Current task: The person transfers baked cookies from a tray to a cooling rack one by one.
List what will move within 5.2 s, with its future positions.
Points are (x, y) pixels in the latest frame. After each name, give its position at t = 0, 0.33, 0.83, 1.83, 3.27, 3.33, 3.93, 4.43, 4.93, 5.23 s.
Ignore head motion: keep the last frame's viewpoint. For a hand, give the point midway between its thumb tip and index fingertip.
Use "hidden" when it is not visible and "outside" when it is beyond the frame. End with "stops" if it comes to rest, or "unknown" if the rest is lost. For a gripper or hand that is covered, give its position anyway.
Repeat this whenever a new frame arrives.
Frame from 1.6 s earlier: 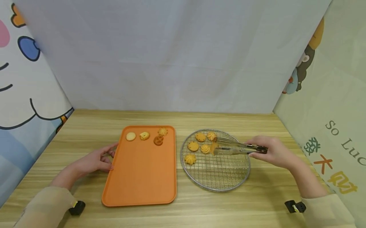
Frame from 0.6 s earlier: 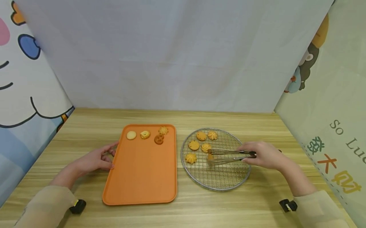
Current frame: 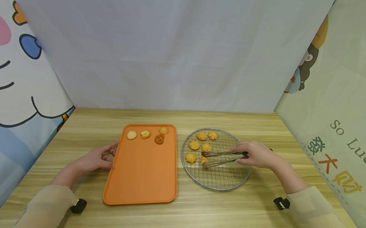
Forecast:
metal tongs: (226, 158) (225, 158) (224, 158) (214, 143) (179, 134) (178, 134) (176, 135) stops
right hand: (227, 154) (226, 154) (225, 155) (215, 142) (183, 133) (182, 133) (179, 134) stops

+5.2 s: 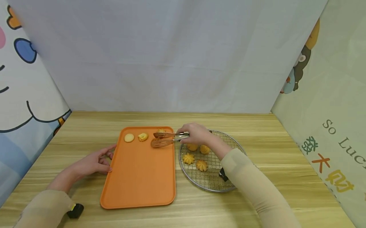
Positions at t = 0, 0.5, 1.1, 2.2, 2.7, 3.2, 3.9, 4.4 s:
metal tongs: (173, 137) (172, 137) (172, 137) (165, 134) (167, 133) (171, 132) (178, 126) (187, 121)
brown pretzel-shaped cookie: (156, 141) (154, 140) (148, 141) (148, 138) (149, 135) (151, 133) (156, 126) (163, 120)
right hand: (176, 137) (177, 137) (176, 136) (169, 134) (171, 133) (175, 131) (183, 126) (192, 122)

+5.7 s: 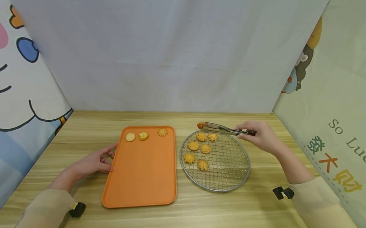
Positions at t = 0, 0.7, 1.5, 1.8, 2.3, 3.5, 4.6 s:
metal tongs: (228, 130) (241, 143) (240, 149) (240, 148) (243, 147) (239, 135) (224, 123)
brown pretzel-shaped cookie: (201, 125) (215, 138) (215, 147) stops
right hand: (231, 132) (242, 144) (242, 150) (242, 150) (243, 149) (239, 137) (225, 126)

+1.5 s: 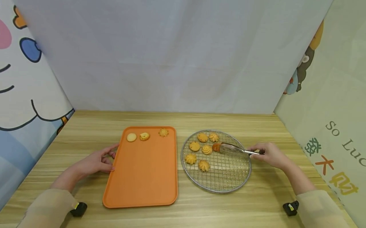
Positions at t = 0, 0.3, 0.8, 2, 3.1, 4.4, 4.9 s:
metal tongs: (241, 149) (241, 149) (244, 148) (241, 136) (226, 124) (188, 125) (182, 128)
right hand: (243, 151) (243, 151) (244, 149) (240, 138) (226, 127) (190, 126) (184, 129)

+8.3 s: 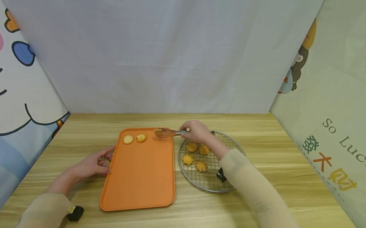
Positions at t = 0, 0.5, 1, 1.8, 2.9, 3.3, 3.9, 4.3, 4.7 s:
metal tongs: (176, 132) (178, 128) (183, 124) (197, 120) (226, 131) (236, 139) (238, 152) (238, 159) (236, 160)
star-shaped golden cookie: (158, 131) (160, 126) (162, 122) (174, 116) (200, 126) (213, 134) (217, 150) (215, 159) (213, 162)
right hand: (178, 132) (181, 129) (186, 126) (199, 122) (227, 134) (236, 141) (238, 152) (238, 158) (237, 160)

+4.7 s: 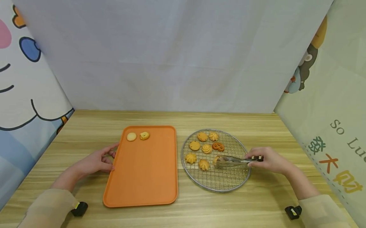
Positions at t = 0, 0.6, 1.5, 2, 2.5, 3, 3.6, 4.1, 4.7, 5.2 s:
metal tongs: (240, 160) (240, 157) (240, 153) (237, 149) (235, 141) (229, 133) (213, 126) (199, 121) (182, 118) (170, 125)
right hand: (241, 159) (240, 157) (238, 153) (237, 148) (235, 142) (229, 134) (215, 127) (202, 122) (185, 120) (173, 125)

